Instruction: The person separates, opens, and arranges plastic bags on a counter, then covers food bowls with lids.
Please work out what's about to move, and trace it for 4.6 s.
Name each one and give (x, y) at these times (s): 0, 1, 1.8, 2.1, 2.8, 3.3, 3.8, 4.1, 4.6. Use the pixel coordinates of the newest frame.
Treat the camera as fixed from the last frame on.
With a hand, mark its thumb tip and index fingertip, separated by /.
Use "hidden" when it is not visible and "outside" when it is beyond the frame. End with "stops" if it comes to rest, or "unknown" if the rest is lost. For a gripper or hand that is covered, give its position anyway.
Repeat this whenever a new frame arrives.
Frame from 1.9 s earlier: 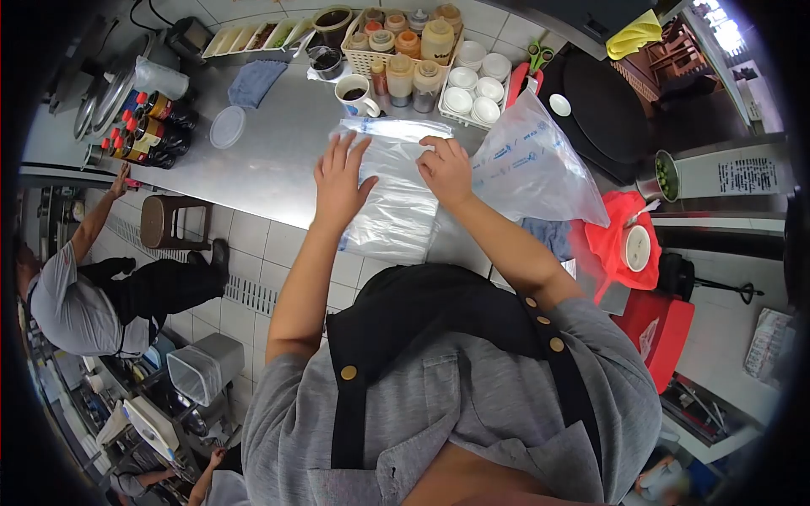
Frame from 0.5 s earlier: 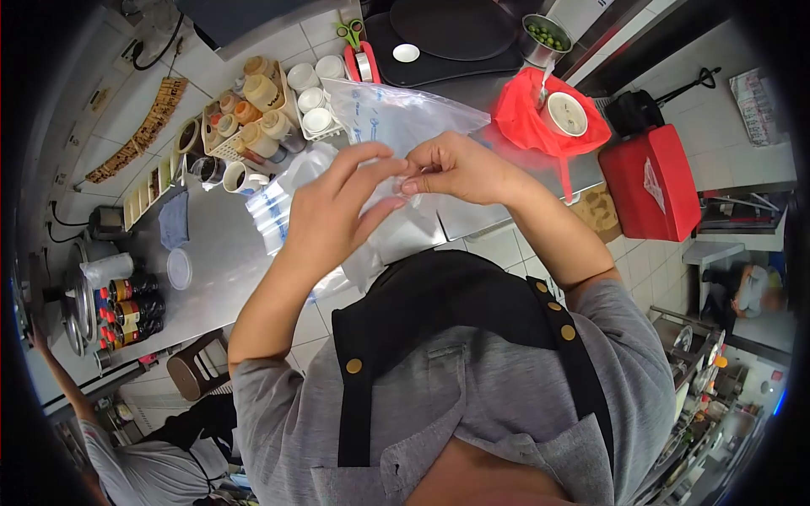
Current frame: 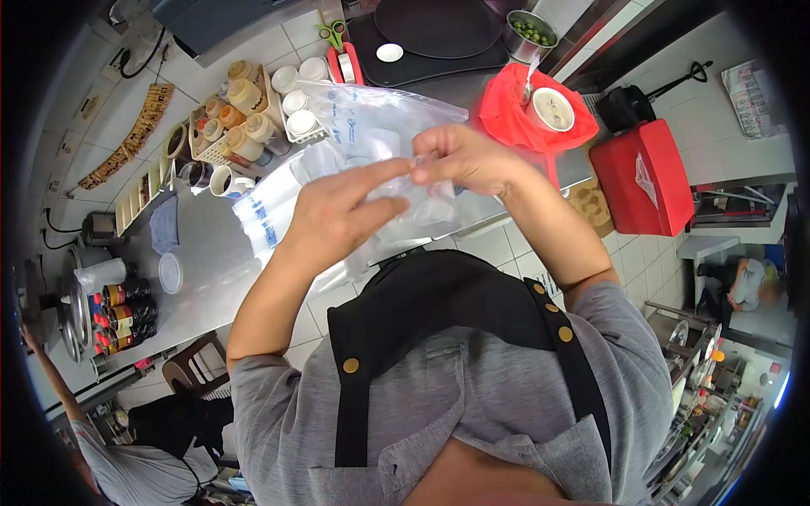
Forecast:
clear plastic bag with blue print: (392, 209) (360, 111) (376, 123) (363, 108) (363, 108) (363, 108) hidden hidden hidden
clear plastic bag with blue print: hidden (284, 215) (349, 226) (317, 183) (316, 190) (330, 160) (320, 141) (360, 100) (392, 128)
left hand: (394, 208)/(403, 198) (236, 119)/(271, 111) (343, 159)/(342, 160) (308, 155)/(303, 138) (348, 197)/(352, 170) (377, 243)/(385, 242) (182, 130)/(247, 52) (306, 100)/(330, 87) (352, 145)/(351, 139)
right hand: (407, 187)/(430, 177) (441, 97)/(422, 80) (413, 156)/(412, 144) (437, 174)/(447, 156) (368, 193)/(370, 176) (384, 139)/(389, 125) (460, 79)/(429, 71) (437, 131)/(415, 117) (428, 138)/(416, 135)

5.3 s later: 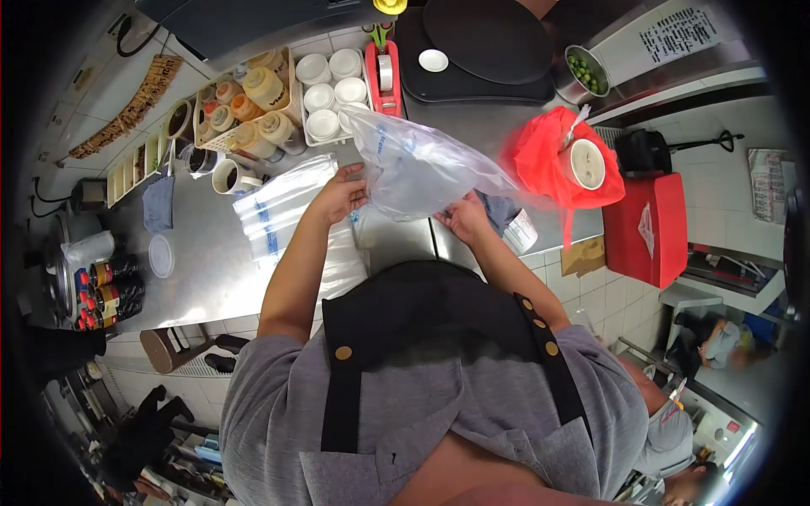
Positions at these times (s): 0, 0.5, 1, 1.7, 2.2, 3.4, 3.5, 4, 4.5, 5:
clear plastic bag with blue print: hidden hidden hidden hidden (292, 269) (331, 292) (328, 303) (372, 301) (397, 335) (395, 201)
left hand: (364, 177)/(363, 167) (386, 205)/(382, 173) (357, 227)/(350, 202) (345, 273)/(326, 248) (281, 259)/(261, 243) (347, 328)/(349, 322) (351, 323)/(350, 310) (357, 311)/(359, 309) (359, 303)/(347, 284) (319, 141)/(359, 133)
right hand: (445, 197)/(446, 185) (417, 211)/(428, 187) (481, 208)/(486, 194) (328, 198)/(329, 196) (329, 217)/(322, 210) (364, 232)/(375, 223) (368, 249)/(382, 236) (384, 220)/(409, 210) (440, 330)/(438, 295) (502, 145)/(469, 132)

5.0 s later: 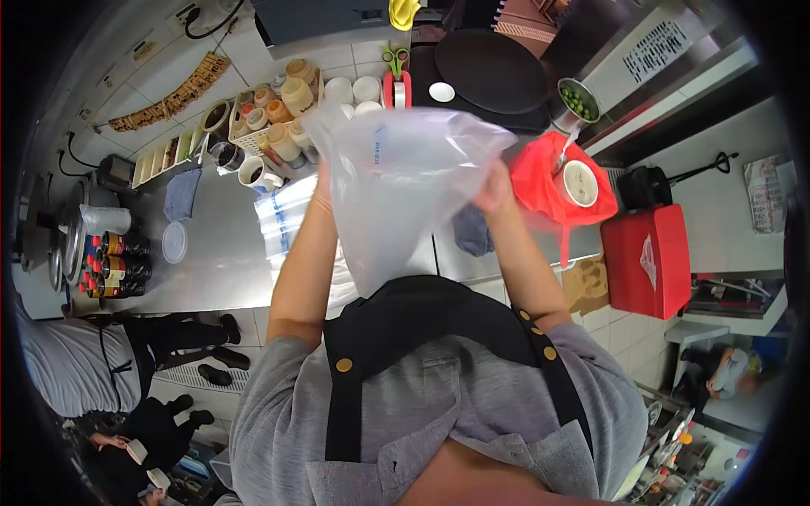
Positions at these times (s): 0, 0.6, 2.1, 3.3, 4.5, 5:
clear plastic bag with blue print: (399, 183) (405, 166) (417, 154) (417, 154) hidden hidden
clear plastic bag with blue print: hidden hidden (388, 261) (421, 267) (424, 168) (422, 166)
left hand: (341, 132)/(374, 130) (367, 156)/(380, 162) (365, 236)/(356, 208) (399, 298)/(402, 297) (389, 171)/(389, 163) (376, 177)/(380, 181)
right hand: (490, 142)/(463, 131) (445, 142)/(432, 142) (421, 237)/(422, 198) (413, 244)/(417, 217) (454, 158)/(442, 155) (451, 177)/(447, 173)

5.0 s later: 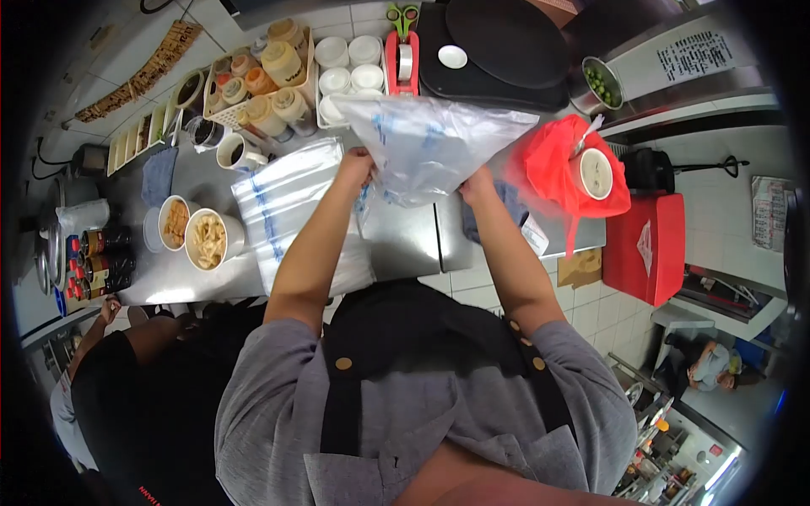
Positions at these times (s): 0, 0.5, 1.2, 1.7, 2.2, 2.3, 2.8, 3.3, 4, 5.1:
round translucent plastic lid: (152, 230) (152, 230) (152, 230) (152, 230) (152, 231) (152, 235) (148, 229) (184, 258) (175, 221) (206, 226)
left hand: (374, 152)/(378, 155) (382, 191)/(368, 179) (213, 280)/(206, 282) (188, 285)/(191, 283) (164, 245)/(161, 243) (165, 245)/(160, 243) (152, 263)/(146, 263) (187, 294)/(153, 267) (180, 230)/(182, 184) (227, 249)/(213, 206)
right hand: (460, 156)/(455, 149) (438, 203)/(450, 189) (391, 252)/(380, 235) (272, 292)/(254, 271) (296, 267)/(277, 244) (279, 274)/(260, 248) (211, 222)/(210, 202) (203, 243)/(203, 227) (232, 243)/(242, 234) (228, 227)/(235, 216)

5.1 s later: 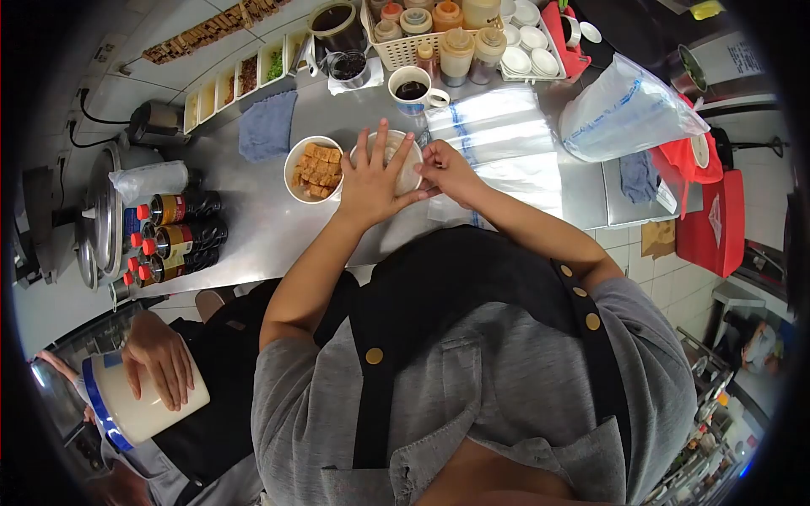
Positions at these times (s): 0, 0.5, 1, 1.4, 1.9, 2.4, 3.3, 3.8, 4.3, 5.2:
clear plastic bag with blue print: (624, 114) (624, 114) (624, 114) (624, 114) (617, 121) (644, 130) (663, 96) stops
round translucent plastic lid: (387, 164) (401, 181) (403, 180) (405, 175) (384, 176) stops
left hand: (424, 192)/(413, 136) (388, 145)/(390, 139) (383, 143)/(393, 144) (434, 171)/(418, 136) (421, 156)/(394, 124) (545, 114)/(540, 96) (565, 38)/(561, 47) (621, 164)/(610, 170) (599, 179)/(583, 184) (364, 237)/(366, 250)
right hand: (416, 168)/(419, 157) (411, 145)/(410, 140) (410, 146)/(408, 143) (421, 143)/(421, 136) (649, 112)/(658, 88) (685, 134)/(690, 118) (621, 110)/(613, 99) (592, 62)/(584, 70) (575, 77)/(584, 74) (392, 148)/(392, 148)

